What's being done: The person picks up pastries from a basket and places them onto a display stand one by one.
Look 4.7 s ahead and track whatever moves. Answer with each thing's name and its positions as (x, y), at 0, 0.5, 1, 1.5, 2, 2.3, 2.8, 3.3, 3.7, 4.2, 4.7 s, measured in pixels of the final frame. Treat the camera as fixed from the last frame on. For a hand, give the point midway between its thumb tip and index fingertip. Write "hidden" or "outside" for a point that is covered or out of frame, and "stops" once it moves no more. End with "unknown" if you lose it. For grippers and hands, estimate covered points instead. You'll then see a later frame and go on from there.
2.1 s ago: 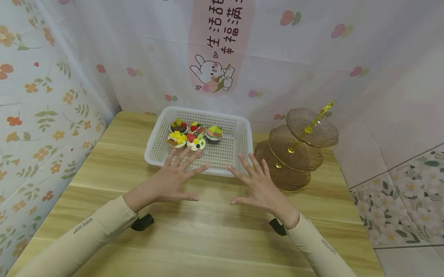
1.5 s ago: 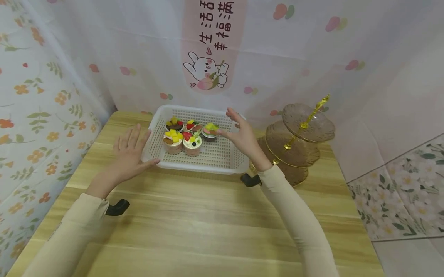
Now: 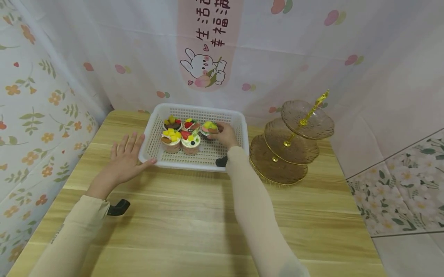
dark cupcake with green, pink and yellow topping: (210, 130) (210, 130) (211, 119) (216, 109) (242, 114) (280, 113) (316, 118) (321, 119) (320, 121) (317, 122) (314, 122)
right hand: (214, 129) (214, 129) (215, 118) (221, 108) (252, 112) (290, 113) (328, 120) (333, 119) (331, 119) (328, 121) (326, 122)

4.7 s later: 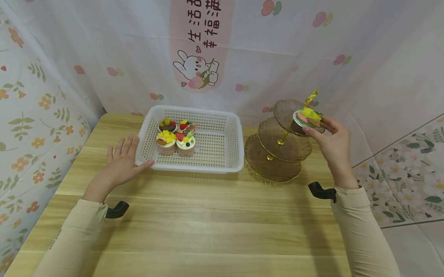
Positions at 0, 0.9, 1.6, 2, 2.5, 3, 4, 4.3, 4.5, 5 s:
right hand: (317, 120) (316, 124) (331, 141) (272, 155) (225, 129) (204, 115) (193, 140) stops

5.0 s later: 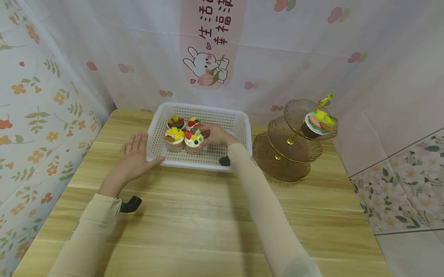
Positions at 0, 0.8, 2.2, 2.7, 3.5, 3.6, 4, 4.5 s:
cream cupcake with strawberry and blueberry: (194, 141) (200, 135) (256, 135) (276, 141) (284, 144) (285, 143) (289, 141) (289, 139)
right hand: (198, 138) (207, 132) (263, 135) (285, 143) (292, 144) (292, 144) (296, 141) (295, 139)

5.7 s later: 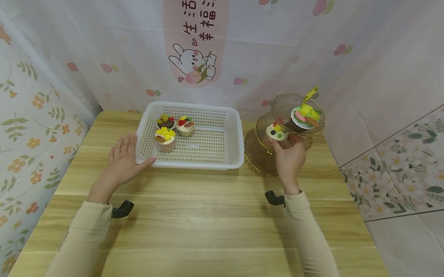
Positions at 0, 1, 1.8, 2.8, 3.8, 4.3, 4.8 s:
right hand: (282, 137) (282, 138) (228, 129) (174, 128) (170, 137) stops

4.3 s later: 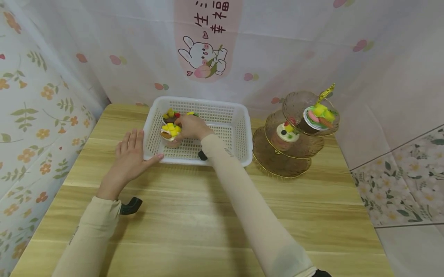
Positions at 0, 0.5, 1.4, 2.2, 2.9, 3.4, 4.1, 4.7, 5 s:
cupcake with yellow mango cubes: (171, 134) (175, 133) (192, 111) (255, 139) (308, 154) (317, 151) (315, 144) stops
right hand: (176, 132) (178, 131) (197, 109) (260, 141) (316, 156) (325, 151) (323, 141) (322, 136) (321, 135)

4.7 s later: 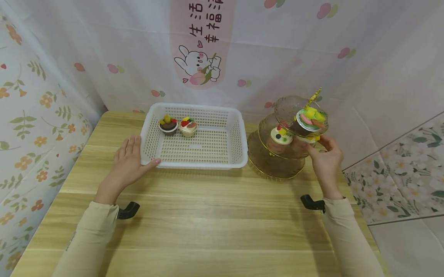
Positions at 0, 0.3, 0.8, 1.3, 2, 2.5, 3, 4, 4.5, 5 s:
right hand: (313, 138) (312, 137) (311, 138) (309, 139) (309, 142) (320, 149) (272, 152) (197, 105) (192, 122) (191, 125)

